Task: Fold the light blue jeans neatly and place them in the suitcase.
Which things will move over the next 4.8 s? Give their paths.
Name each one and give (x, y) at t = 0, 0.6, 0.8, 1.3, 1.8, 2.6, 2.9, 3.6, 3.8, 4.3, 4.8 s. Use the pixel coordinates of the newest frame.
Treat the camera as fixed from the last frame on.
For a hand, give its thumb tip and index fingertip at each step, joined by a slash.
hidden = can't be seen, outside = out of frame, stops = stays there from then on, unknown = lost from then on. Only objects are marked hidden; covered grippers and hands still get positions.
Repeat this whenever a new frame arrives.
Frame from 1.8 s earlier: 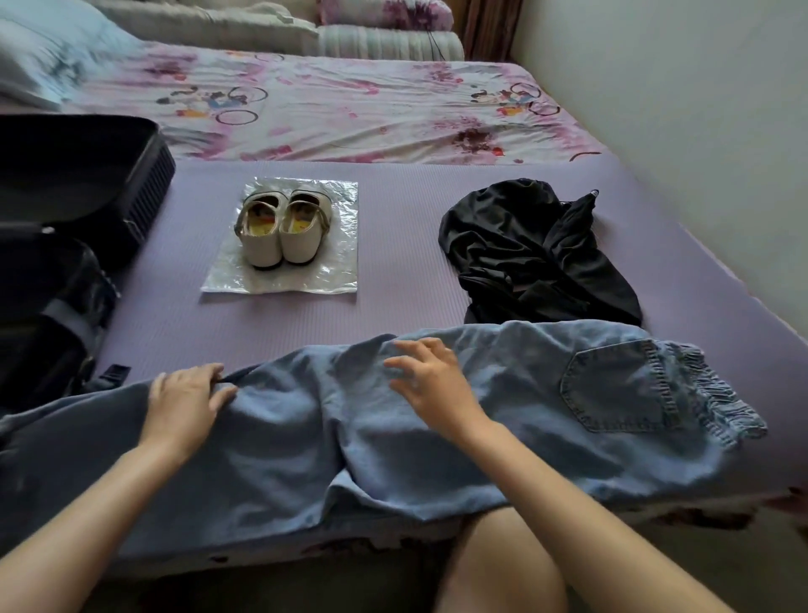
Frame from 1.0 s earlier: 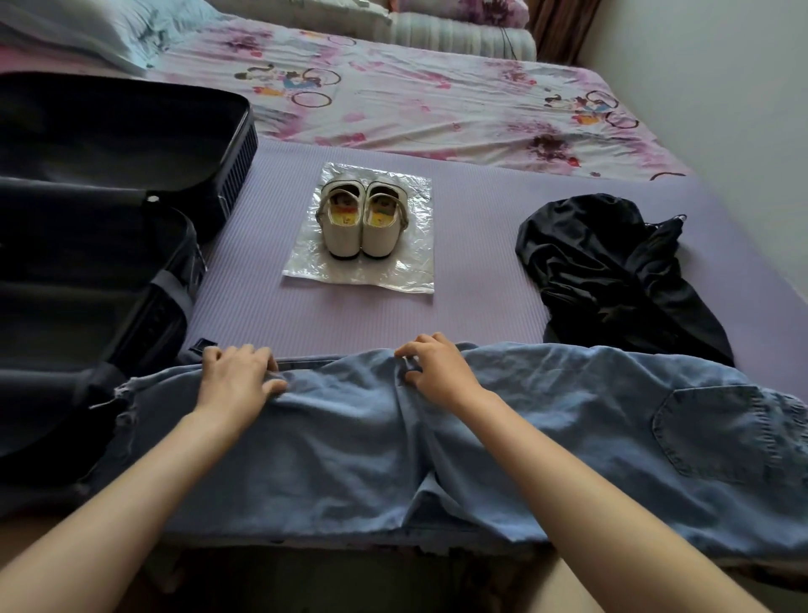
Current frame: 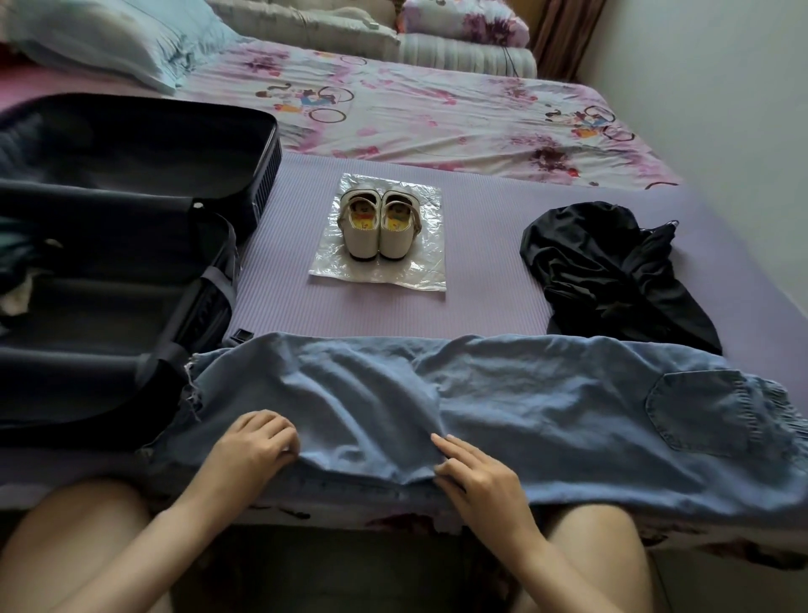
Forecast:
light blue jeans: (473, 417) (475, 422) (479, 423) (442, 426) (439, 424) (435, 397) (432, 398) (433, 381) (434, 378) (429, 377) (428, 375)
left hand: (296, 457)/(289, 461) (269, 481)/(264, 461) (204, 464)/(205, 453) (185, 442)/(160, 446) (163, 455)/(144, 452) (196, 462)/(181, 452) (193, 445)/(174, 431) (169, 425)/(156, 417) (182, 422)/(165, 424) (177, 430)/(172, 424) (188, 429)/(169, 419)
right hand: (435, 477)/(440, 483) (410, 491)/(409, 501) (372, 437)/(367, 434) (250, 464)/(258, 427) (249, 473)/(250, 422) (231, 366)/(231, 353) (240, 379)/(239, 330) (215, 336)/(218, 304) (213, 342)/(215, 325) (208, 335)/(211, 309) (212, 330)/(209, 325)

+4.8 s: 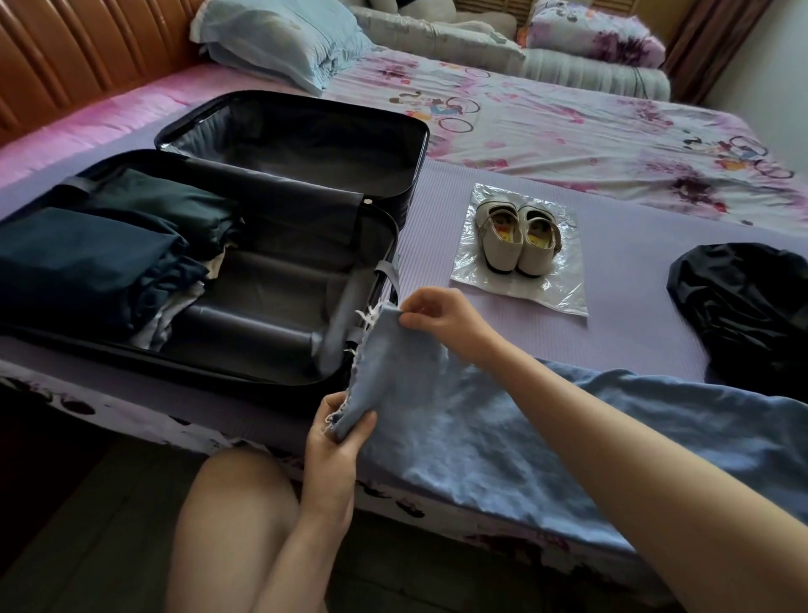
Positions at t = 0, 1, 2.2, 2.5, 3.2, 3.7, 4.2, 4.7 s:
light blue jeans: (631, 407) (712, 450) (745, 479) (735, 477) (731, 478) (727, 475) (731, 464) (729, 468)
left hand: (382, 412)/(368, 399) (512, 436)/(508, 383) (512, 410)/(494, 378) (532, 363)/(535, 344) (563, 417)/(557, 374) (548, 468)/(523, 406) (544, 469)/(528, 412) (561, 475)/(540, 404)
right hand: (399, 322)/(401, 317) (487, 353)/(502, 362) (633, 447)/(641, 417) (635, 446)/(647, 415) (619, 450)/(651, 407) (604, 458)/(625, 418) (602, 393)/(618, 391) (607, 402)/(632, 390)

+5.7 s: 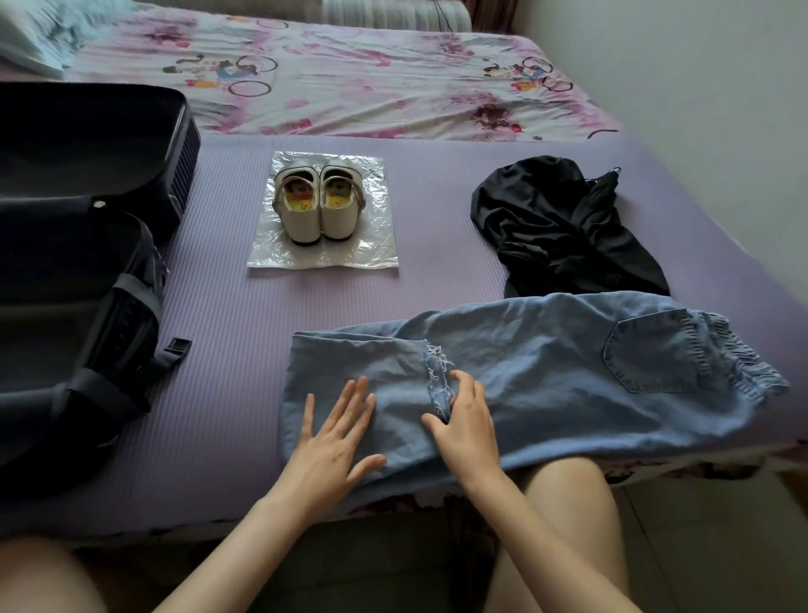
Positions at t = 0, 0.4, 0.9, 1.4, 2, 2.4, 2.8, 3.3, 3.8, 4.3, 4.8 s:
light blue jeans: (511, 382) (506, 385) (506, 385) (481, 370) (513, 364) (506, 386) (486, 393) (518, 406) (526, 399) (457, 385) (469, 396)
left hand: (383, 446)/(369, 394) (393, 458)/(378, 401) (479, 384)/(479, 354) (604, 417)/(594, 385) (600, 364)/(592, 351) (526, 309)/(538, 331) (506, 340)/(477, 322) (598, 315)/(590, 281) (564, 249)/(554, 254) (566, 385)/(553, 353) (464, 342)/(464, 321)
right hand: (424, 410)/(451, 367) (411, 455)/(411, 440) (570, 378)/(574, 350) (768, 377)/(771, 412) (751, 346)/(756, 344) (532, 418)/(536, 383) (555, 419)/(550, 379) (634, 422)/(627, 427) (639, 435)/(637, 445) (622, 421)/(612, 416) (610, 382)/(617, 379)

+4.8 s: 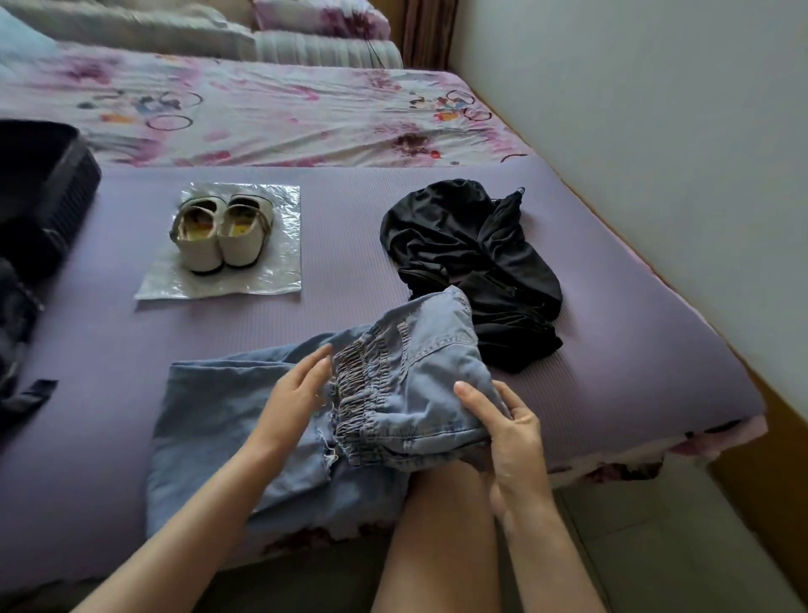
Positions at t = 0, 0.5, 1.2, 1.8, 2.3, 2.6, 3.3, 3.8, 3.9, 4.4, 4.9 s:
light blue jeans: (328, 417) (238, 406) (222, 421) (228, 404) (220, 397) (220, 398) (223, 396) (223, 397) (218, 398) stops
left hand: (332, 362)/(337, 341) (143, 364)/(203, 386) (175, 370)/(155, 330) (142, 333)/(144, 356) (119, 385)/(123, 390) (101, 376)/(105, 383) (94, 418)/(90, 413) (68, 409)/(73, 385) (67, 410)/(51, 388) (66, 406)/(58, 408) (159, 324)/(157, 312)
right hand: (451, 391)/(457, 387) (96, 523)/(122, 464) (225, 519)/(261, 434) (324, 356)/(314, 346) (226, 462)/(277, 443) (257, 476)/(277, 451) (242, 502)/(254, 499) (243, 506)/(258, 498) (232, 501)/(262, 492) (243, 501)/(255, 502) (292, 379)/(322, 381)

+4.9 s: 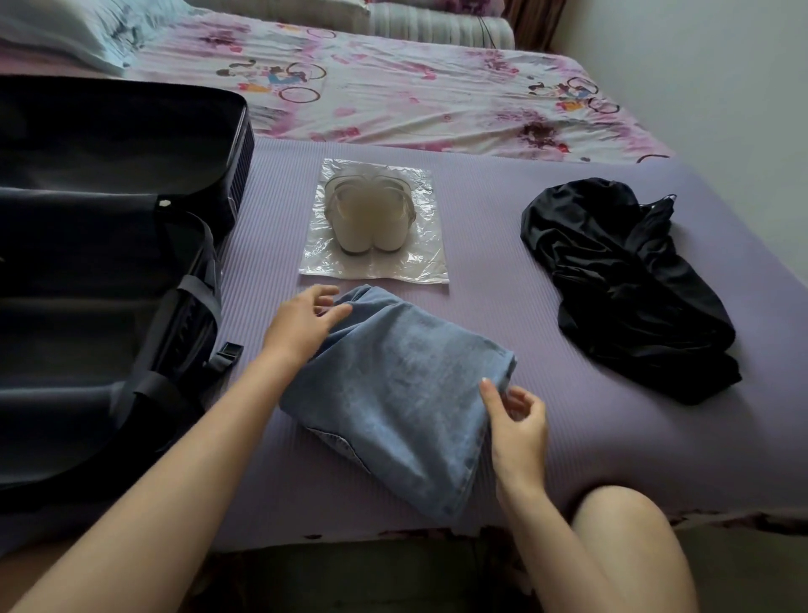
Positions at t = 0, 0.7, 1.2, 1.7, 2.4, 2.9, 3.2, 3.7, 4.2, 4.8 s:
light blue jeans: (398, 392) (397, 400) (392, 395) (387, 388) (398, 397) (384, 408) (302, 342) (30, 259) (82, 298) (99, 315)
left hand: (349, 305)/(340, 292) (372, 272)/(366, 279) (358, 266)/(339, 273) (333, 271)/(328, 277) (362, 351)/(350, 335) (340, 388)/(328, 353) (228, 325)/(209, 267) outside (18, 294)/outside (63, 288)/(36, 242)
right hand: (483, 381)/(504, 386) (493, 341)/(491, 341) (492, 336)/(502, 332) (487, 354)/(498, 345) (439, 425)/(494, 395) (439, 442)/(463, 387) (374, 367)/(393, 300) (100, 274)/(111, 197) (102, 319)/(123, 248) (81, 326)/(131, 232)

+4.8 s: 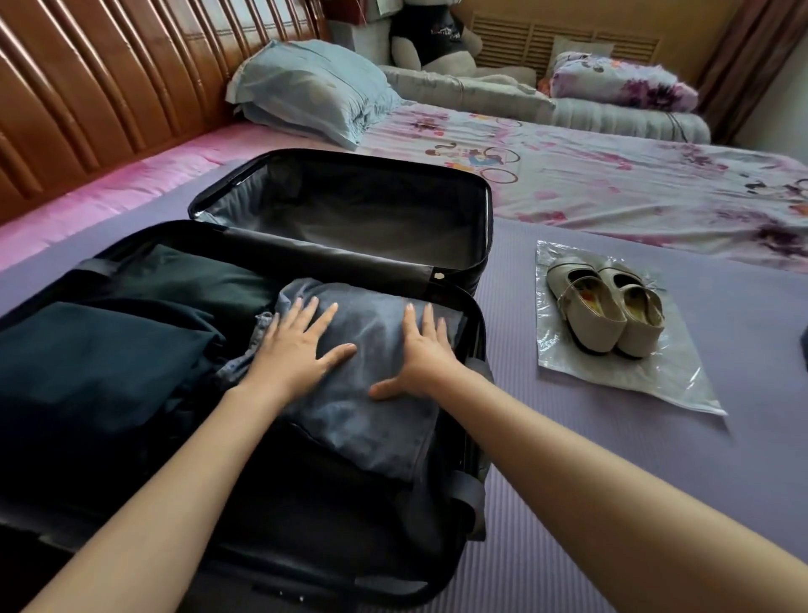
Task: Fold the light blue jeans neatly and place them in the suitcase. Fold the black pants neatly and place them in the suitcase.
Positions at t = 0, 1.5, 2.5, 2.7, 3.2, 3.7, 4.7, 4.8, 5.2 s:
light blue jeans: (360, 373) (451, 372) stops
black pants: (804, 345) (804, 345) outside outside outside outside outside outside outside
left hand: (351, 344)/(335, 297) (744, 473)/(707, 419) (799, 529)/(772, 512) (730, 511)/(737, 504) (790, 566)/(710, 484) outside/(772, 589) (707, 607)/(683, 576) (645, 553)/(622, 523) (564, 506)/(600, 497)
right hand: (366, 388)/(414, 301) outside outside/(805, 545) outside outside outside outside outside outside

